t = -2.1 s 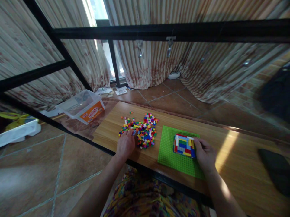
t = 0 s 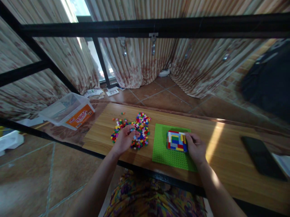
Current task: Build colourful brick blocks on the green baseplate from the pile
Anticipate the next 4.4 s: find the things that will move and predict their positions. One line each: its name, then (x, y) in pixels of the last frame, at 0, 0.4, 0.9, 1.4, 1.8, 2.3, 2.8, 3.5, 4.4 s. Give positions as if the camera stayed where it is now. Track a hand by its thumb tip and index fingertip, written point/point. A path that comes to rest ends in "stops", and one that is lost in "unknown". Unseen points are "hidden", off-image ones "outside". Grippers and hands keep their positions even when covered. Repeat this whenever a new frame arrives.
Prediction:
light blue long brick: (133, 130) (132, 128) (135, 127) (137, 127) (139, 126) (139, 125) (139, 125) (139, 127) (136, 128)
left hand: (138, 131)/(136, 130) (136, 129)/(135, 130) (137, 129)/(139, 126) (137, 129)/(142, 129) (142, 127)/(143, 124) (143, 127)/(141, 125) (144, 126)/(144, 123) (143, 130)/(143, 129) (139, 131)/(140, 126)

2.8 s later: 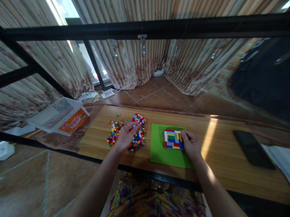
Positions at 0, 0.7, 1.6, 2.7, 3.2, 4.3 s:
light blue long brick: (135, 127) (135, 128) (132, 129) (167, 134) hidden hidden
left hand: (139, 127)/(139, 124) (139, 132)/(139, 130) (135, 133)/(136, 127) (168, 136)/(170, 135) (169, 138)/(170, 138) (172, 141)/(172, 141)

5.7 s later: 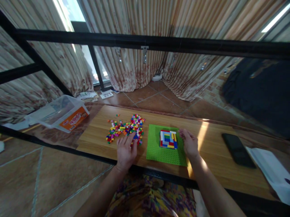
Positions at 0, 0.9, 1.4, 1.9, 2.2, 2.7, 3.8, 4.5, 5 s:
small pale brick: hidden (137, 144) (171, 136) (167, 135) (166, 135) (166, 135) hidden hidden hidden
green brick: hidden hidden hidden hidden hidden hidden (143, 135) (148, 135) (170, 135)
left hand: (135, 140)/(135, 134) (119, 128)/(115, 123) (119, 129)/(116, 124) (119, 128)/(116, 124) (119, 128)/(116, 124) (120, 129)/(117, 124) stops
right hand: (183, 130)/(180, 131) (137, 144)/(135, 145) (172, 135)/(169, 134) (166, 133)/(166, 133) (165, 133)/(166, 133) (164, 134)/(167, 134) (144, 136)/(142, 135) (149, 138)/(148, 137) (171, 137)/(172, 137)

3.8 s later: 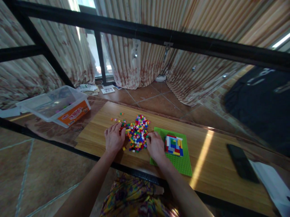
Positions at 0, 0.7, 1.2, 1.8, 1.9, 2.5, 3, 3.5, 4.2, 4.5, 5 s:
green brick: (148, 137) (156, 140) (178, 141) (173, 142) stops
left hand: (124, 129)/(122, 124) (124, 129)/(122, 124) (124, 129)/(122, 124) (123, 129)/(122, 124) (124, 129)/(122, 124) (123, 129)/(122, 124) (124, 129)/(122, 124) (123, 129)/(122, 124) (123, 129)/(124, 126) (121, 129)/(124, 127) (116, 127)/(116, 121)
right hand: (149, 138)/(146, 137) (157, 142)/(155, 141) (179, 143)/(179, 143) (175, 142)/(170, 142) (175, 142)/(170, 141) (175, 141)/(170, 142) (179, 141)/(174, 137) (173, 137)/(175, 133) (167, 135)/(166, 131) (133, 134)/(129, 132) (139, 132)/(137, 132)

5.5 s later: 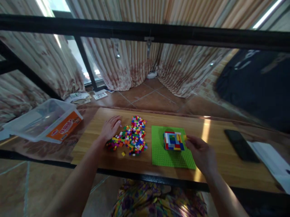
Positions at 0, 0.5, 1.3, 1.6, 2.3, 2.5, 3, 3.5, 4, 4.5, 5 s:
yellow brick: (185, 137) (177, 136) (175, 137) stops
blue brick: hidden hidden hidden hidden hidden hidden (137, 144) (160, 136) (176, 137) stops
left hand: (120, 121)/(121, 118) (123, 125)/(125, 123) (122, 125)/(125, 125) stops
right hand: (186, 140)/(185, 137) (178, 139)/(176, 138) (174, 140)/(171, 139) (173, 139)/(170, 139) (149, 147)/(145, 146) (140, 146)/(136, 144) (138, 142)/(138, 142) (163, 137)/(160, 138) (178, 136)/(176, 139) (180, 136)/(178, 139) (178, 136)/(175, 139)

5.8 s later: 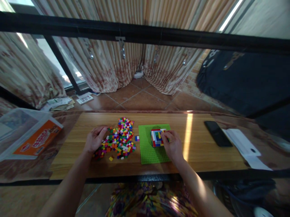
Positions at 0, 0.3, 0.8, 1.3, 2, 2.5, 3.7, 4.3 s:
right hand: (162, 134)/(160, 135) (164, 137)/(161, 135) (137, 141)/(136, 138) (137, 141)/(134, 142) (136, 140)/(134, 140) (136, 142)/(132, 139) (136, 140)/(134, 142) (136, 139)/(133, 139)

